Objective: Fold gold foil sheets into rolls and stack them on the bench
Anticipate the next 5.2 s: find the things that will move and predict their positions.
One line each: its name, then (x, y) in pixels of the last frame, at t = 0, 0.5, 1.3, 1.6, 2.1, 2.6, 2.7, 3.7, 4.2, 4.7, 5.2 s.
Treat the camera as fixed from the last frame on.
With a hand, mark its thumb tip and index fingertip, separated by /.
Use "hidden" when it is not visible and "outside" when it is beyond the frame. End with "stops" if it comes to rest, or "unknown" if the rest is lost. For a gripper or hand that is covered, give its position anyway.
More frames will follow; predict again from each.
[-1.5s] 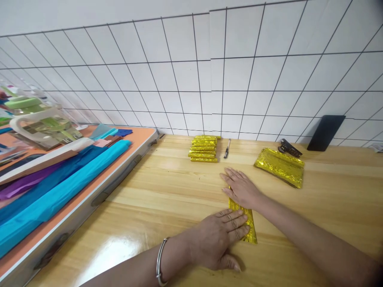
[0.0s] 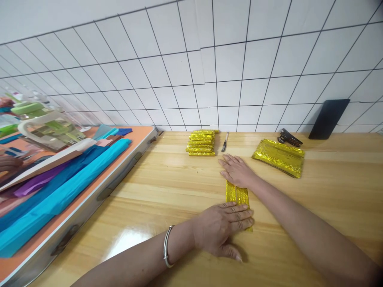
folded gold foil sheet: (239, 203) (238, 203) (237, 201) (236, 202) (237, 201) (237, 200) (237, 201) (237, 203) (233, 197) (233, 191) (233, 194)
left hand: (244, 264)/(255, 221) (243, 271)/(254, 221) (244, 266)/(253, 222) (243, 261)/(252, 222) (243, 260)/(252, 222) (245, 257)/(253, 222) (246, 263)/(253, 224) (236, 233)/(243, 229) (234, 221)/(239, 220) (229, 213)/(234, 210) (231, 219)/(229, 217)
right hand: (222, 172)/(220, 160) (222, 172)/(220, 161) (232, 163)/(230, 156) (236, 161)/(234, 157) (254, 197)/(244, 190) (256, 200)/(244, 191) (253, 201)/(243, 190) (252, 206)/(242, 193) (250, 217)/(236, 206) (250, 206)/(242, 206) (249, 213)/(241, 212)

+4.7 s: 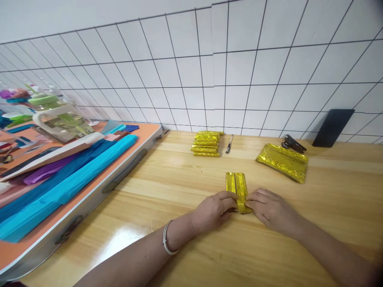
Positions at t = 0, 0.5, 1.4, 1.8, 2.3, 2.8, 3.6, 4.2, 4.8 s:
left hand: (233, 213)/(238, 211) (236, 219)/(233, 217) (233, 212)/(233, 214) (232, 206)/(230, 212) (234, 214)/(235, 210) (232, 207)/(229, 211) (235, 219)/(232, 219) (236, 224)/(237, 216) (232, 209)/(233, 209)
right hand: (254, 208)/(245, 207) (253, 215)/(245, 213) (248, 208)/(245, 210) (248, 207)/(247, 211) (250, 212)/(247, 215) (249, 209)/(252, 215) (248, 218)/(248, 218) (248, 216)/(246, 216) (248, 211)/(249, 213)

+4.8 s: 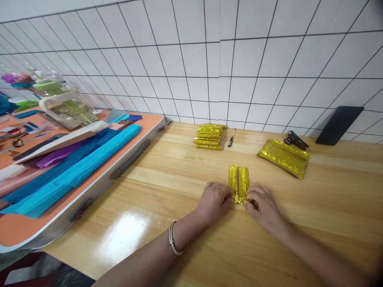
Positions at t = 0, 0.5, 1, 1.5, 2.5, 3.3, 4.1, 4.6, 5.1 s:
left hand: (231, 199)/(232, 199) (231, 201)/(228, 198) (240, 220)/(244, 210) (242, 225)/(241, 214) (245, 224)/(244, 211) (241, 231)/(244, 211) (237, 228)/(242, 214) (232, 220)/(239, 213) (236, 220)/(241, 211)
right hand: (247, 202)/(248, 204) (247, 202)/(250, 203) (248, 201)/(251, 203) (248, 202)/(251, 201) (252, 200)/(251, 197) (253, 218)/(241, 207) (258, 221)/(242, 208) (268, 222)/(247, 210) (260, 220)/(244, 205)

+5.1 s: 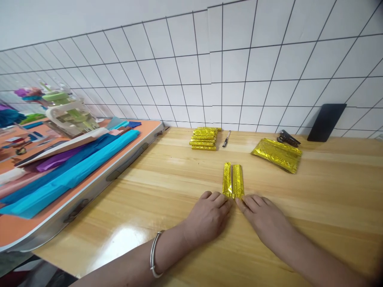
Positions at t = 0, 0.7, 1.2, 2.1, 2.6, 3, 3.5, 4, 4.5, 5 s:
folded gold foil sheet: (233, 182) (233, 183) (233, 183) (233, 182) (241, 189) (241, 190) (243, 193) (238, 188) stops
left hand: (230, 213)/(235, 205) (230, 212)/(233, 204) (226, 210)/(232, 201) (221, 219)/(234, 199) (226, 209)/(229, 194) (229, 207)/(231, 194) (232, 191)/(238, 176) (229, 193)/(237, 171) unknown
right hand: (254, 213)/(238, 200) (255, 213)/(237, 203) (257, 211)/(237, 203) (257, 209)/(242, 203) (245, 246)/(227, 246) (260, 203)/(253, 190) (267, 208)/(256, 203) (261, 200)/(252, 186) (255, 192)/(242, 177) (252, 194)/(240, 191)

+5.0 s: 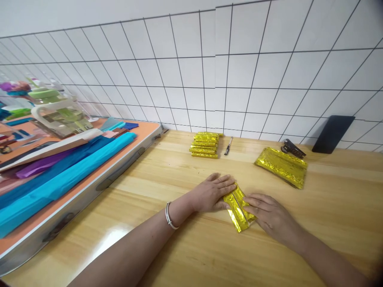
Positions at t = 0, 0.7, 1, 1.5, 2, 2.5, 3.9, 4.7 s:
folded gold foil sheet: (239, 207) (237, 207) (238, 207) (236, 204) (235, 202) (237, 202) (236, 199) (236, 199)
right hand: (256, 214)/(243, 209) (257, 221)/(241, 216) (256, 221)/(242, 218) (254, 219)/(242, 214) (253, 222)/(240, 216) (252, 225)/(245, 221) (248, 221)/(243, 222) (248, 218)/(251, 220)

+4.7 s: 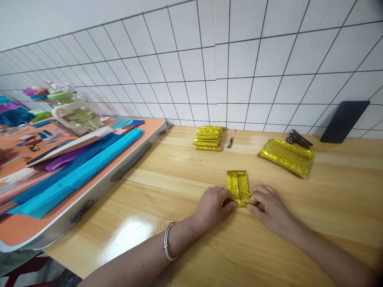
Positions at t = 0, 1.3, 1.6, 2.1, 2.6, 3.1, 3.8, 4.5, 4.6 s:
left hand: (234, 204)/(231, 204) (228, 201)/(224, 204) (230, 204)/(231, 204) (235, 223)/(239, 216) (242, 228)/(243, 210) (242, 228)/(243, 210) (236, 230)/(240, 210) (228, 221)/(237, 211) (228, 219)/(237, 212)
right hand: (251, 206)/(253, 208) (251, 204)/(255, 209) (251, 205)/(257, 209) (252, 205)/(256, 208) (253, 203)/(256, 203) (254, 206)/(250, 208) (251, 220)/(237, 207) (262, 209)/(241, 204) (267, 209)/(242, 205)

